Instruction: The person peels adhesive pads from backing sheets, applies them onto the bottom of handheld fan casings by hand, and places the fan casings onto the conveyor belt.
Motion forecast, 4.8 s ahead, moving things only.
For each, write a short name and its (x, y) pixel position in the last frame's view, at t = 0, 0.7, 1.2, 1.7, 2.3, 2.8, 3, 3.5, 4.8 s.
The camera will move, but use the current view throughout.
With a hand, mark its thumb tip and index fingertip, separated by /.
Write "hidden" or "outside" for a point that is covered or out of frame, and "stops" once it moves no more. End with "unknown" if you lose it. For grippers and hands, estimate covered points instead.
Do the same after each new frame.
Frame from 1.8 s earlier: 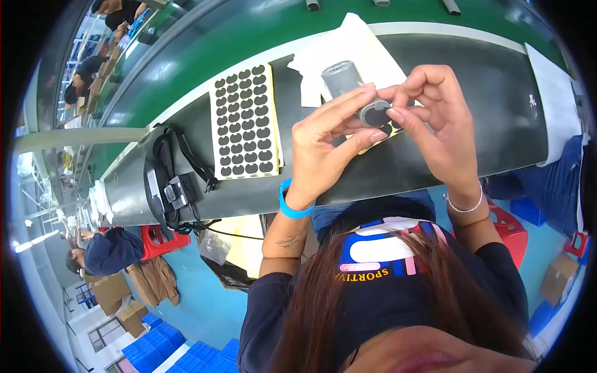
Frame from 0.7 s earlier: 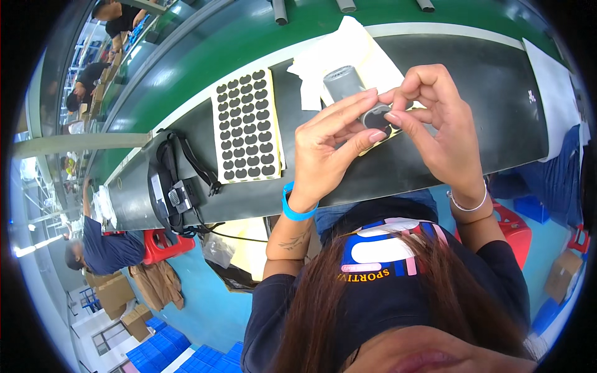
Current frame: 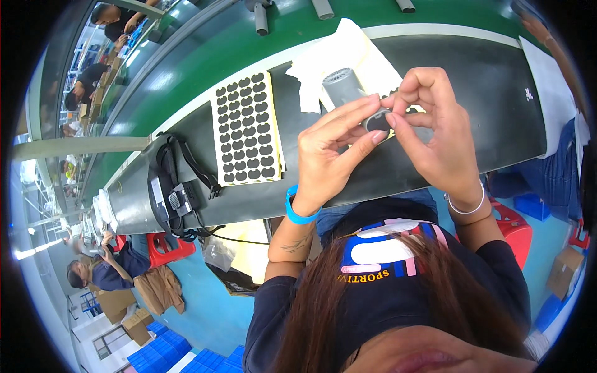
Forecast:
gray handheld fan casing: (353, 96) (246, 105) outside outside stops
gray handheld fan casing: (322, 7) (322, 7) (322, 7) (322, 7) (322, 7) (322, 7) (322, 7) (228, 24) (320, 130)
black adhesive pad: (378, 122) (350, 150) hidden hidden hidden hidden hidden hidden hidden
black adhesive pad: hidden hidden hidden hidden hidden (356, 110) (369, 92) (372, 84) (342, 158)
left hand: (379, 137)/(377, 103) (361, 149)/(342, 138) (320, 124)/(315, 115) (341, 146)/(343, 139) (350, 131)/(331, 105) (361, 137)/(335, 101) (342, 122)/(320, 91) (224, 36)/(210, 38) (344, 166)/(336, 137)
right hand: (395, 114)/(401, 89) (322, 101)/(308, 102) outside (388, 64)/(384, 48) (358, 102)/(356, 92) (355, 109)/(357, 107) (380, 87)/(382, 86) (386, 87)/(388, 85) (359, 148)/(357, 122)

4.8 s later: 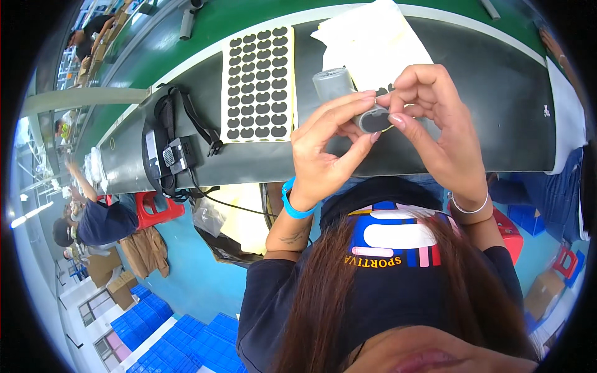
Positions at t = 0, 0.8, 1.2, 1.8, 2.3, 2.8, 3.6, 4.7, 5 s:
gray handheld fan casing: (343, 94) (353, 88) (354, 91) (346, 94) (345, 94) (352, 93) (355, 93) outside outside
left hand: (371, 134)/(371, 99) (372, 132)/(372, 98) (372, 135)/(372, 99) (372, 136)/(370, 101) (372, 138)/(370, 101) (374, 140)/(372, 103) (371, 128)/(373, 105) (327, 99)/(342, 92) (319, 93)/(332, 86)
right hand: (395, 116)/(399, 88) (398, 117)/(404, 87) (399, 118)/(404, 86) (398, 121)/(409, 89) (397, 121)/(407, 91) (395, 122)/(407, 91) (397, 121)/(406, 84) (427, 16)/outside outside

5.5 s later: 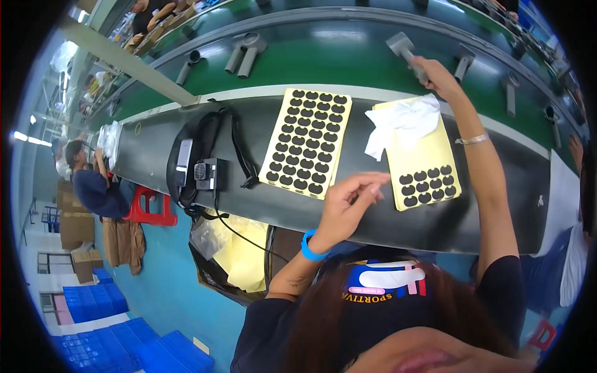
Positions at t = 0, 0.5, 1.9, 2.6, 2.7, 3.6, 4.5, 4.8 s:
gray handheld fan casing: (409, 56) (362, 166) (412, 177) (396, 180) (389, 182) (383, 180) (388, 184) (389, 184)
black adhesive pad: hidden hidden (439, 174) (441, 205) (425, 207) (407, 206) (398, 204) (399, 204)
left hand: (376, 187)/(384, 178) (371, 166)/(366, 145) (414, 171)/(420, 160) (397, 185)/(404, 161) (392, 192)/(396, 166) (386, 195)/(392, 176) (385, 198)/(380, 201) (385, 198)/(381, 201)
right hand: (413, 63)/(415, 71) (432, 165)/(419, 174) (446, 175)/(449, 174) (452, 203)/(468, 186) (436, 208)/(454, 186) (421, 205)/(438, 185) (412, 205)/(431, 189) (412, 205)/(431, 189)

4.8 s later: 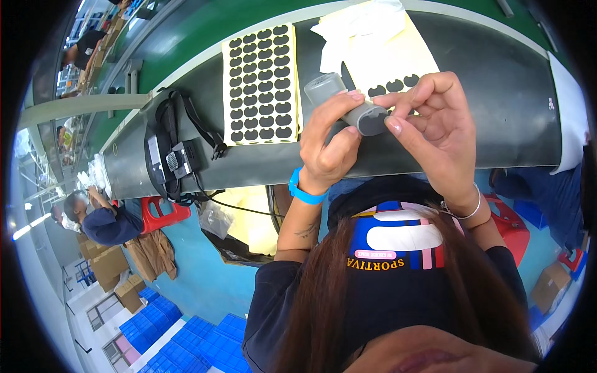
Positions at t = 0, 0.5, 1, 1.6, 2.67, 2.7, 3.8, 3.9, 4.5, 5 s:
gray handheld fan casing: (347, 103) (347, 104) (347, 102) (344, 103) (316, 97) (313, 95) outside stops
gray handheld fan casing: outside outside outside outside outside outside outside outside (319, 16) (374, 52)
black adhesive pad: (373, 125) (373, 125) (372, 122) (372, 123) (340, 107) (337, 106) hidden hidden hidden hidden
left hand: (360, 122)/(350, 127) (364, 123)/(351, 130) (365, 124)/(363, 124) (366, 125)/(368, 123) (340, 111)/(349, 103) (338, 108)/(343, 97) (279, 5)/outside outside (316, 13)/outside (385, 65)/(367, 29)
right hand: (393, 122)/(411, 95) (392, 122)/(411, 96) (391, 122)/(409, 96) (390, 119)/(408, 92) (351, 113)/(333, 84) (351, 111)/(332, 82) outside outside (410, 85)/(415, 76) (416, 77)/(417, 75)

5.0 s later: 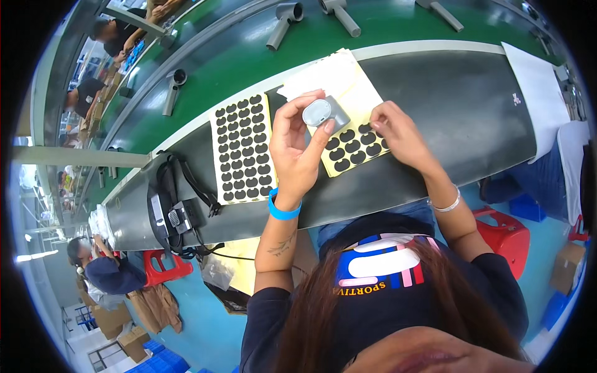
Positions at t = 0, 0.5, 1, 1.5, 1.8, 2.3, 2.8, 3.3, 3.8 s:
gray handheld fan casing: (325, 114) (343, 127) (314, 138) (303, 136) (333, 135) (339, 130) stops
black adhesive pad: (366, 129) (381, 148) (377, 148) (376, 151) (370, 158) (366, 157) (372, 156) stops
left hand: (334, 124)/(315, 96) (352, 158)/(345, 125) (340, 157)/(307, 114) (321, 162)/(290, 132) (357, 168)/(347, 138) (367, 177)/(358, 138) (365, 170)/(364, 139) stops
right hand: (375, 121)/(375, 120) (395, 141)/(406, 113) (392, 143)/(404, 121) (390, 149)/(401, 129) (388, 153)/(402, 131) (385, 157)/(397, 132) (389, 155)/(401, 130) stops

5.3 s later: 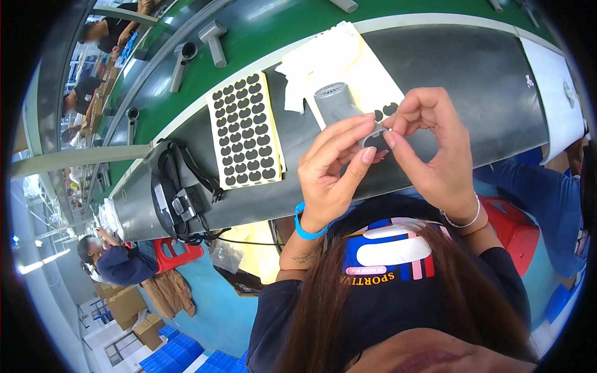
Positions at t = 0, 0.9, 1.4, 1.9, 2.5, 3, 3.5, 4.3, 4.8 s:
gray handheld fan casing: (344, 113) (253, 7) (235, 27) stops
gray handheld fan casing: (215, 43) (215, 43) (177, 64) (236, 96) (262, 122) (318, 112) (322, 113) (330, 110) (334, 111)
black adhesive pad: hidden (350, 119) (350, 119) (350, 114) (368, 100) (362, 138) (360, 138) (367, 136) (371, 141)
left hand: (369, 151)/(368, 122) (275, 27)/(269, 20) (185, 77)/(181, 67) (202, 93)/(216, 86) (309, 119)/(297, 96) (350, 142)/(341, 109) (362, 149)/(354, 114) (365, 147)/(361, 115) (366, 149)/(362, 122)
right hand: (393, 136)/(402, 106) (391, 86)/(393, 74) (387, 91)/(389, 78) (361, 114)/(361, 106) (376, 101)/(378, 95) (382, 131)/(389, 91) (379, 132)/(385, 96) (382, 134)/(389, 97) (393, 136)/(397, 94)

